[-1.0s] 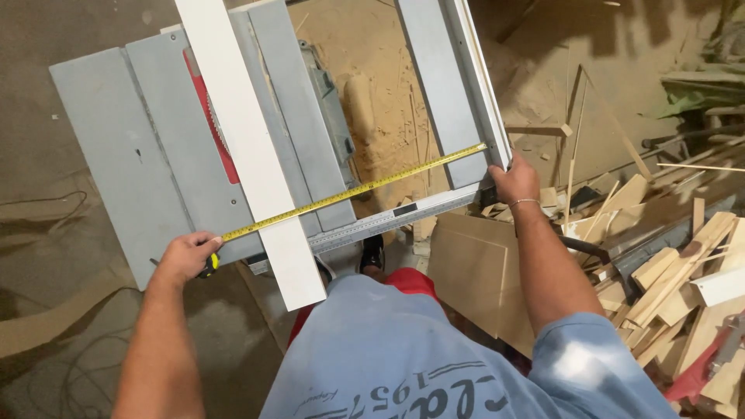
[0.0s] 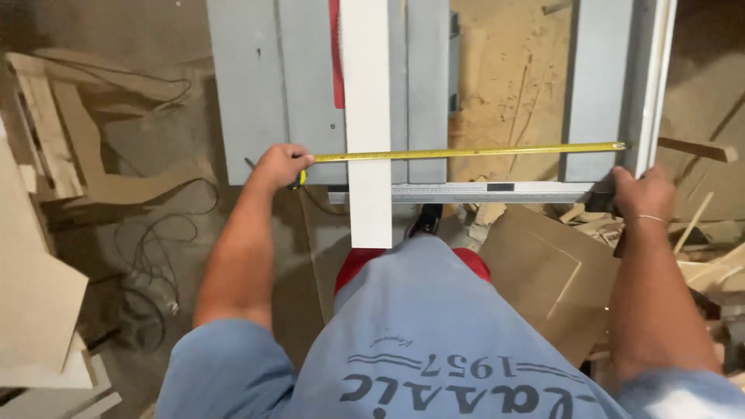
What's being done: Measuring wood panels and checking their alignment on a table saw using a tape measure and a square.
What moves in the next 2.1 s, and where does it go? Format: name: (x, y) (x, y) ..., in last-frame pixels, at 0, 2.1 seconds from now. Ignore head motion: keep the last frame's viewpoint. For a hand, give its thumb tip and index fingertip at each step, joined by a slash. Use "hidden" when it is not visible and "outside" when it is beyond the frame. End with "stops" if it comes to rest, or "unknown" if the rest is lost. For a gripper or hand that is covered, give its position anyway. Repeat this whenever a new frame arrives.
aluminium table saw rip fence: (647, 81) (676, 132)
right hand: (617, 168)/(638, 175) (648, 174)/(671, 166)

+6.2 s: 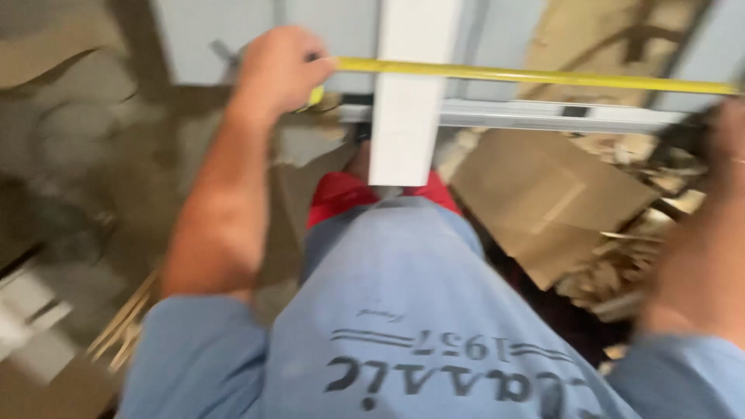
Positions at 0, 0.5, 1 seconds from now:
yellow and black tape measure: (311, 93) (302, 105) outside
left hand: (329, 63)/(323, 68) (326, 75)/(317, 76) outside
right hand: (713, 105)/(715, 118) (719, 110)/(737, 119) (714, 114)/(728, 131)

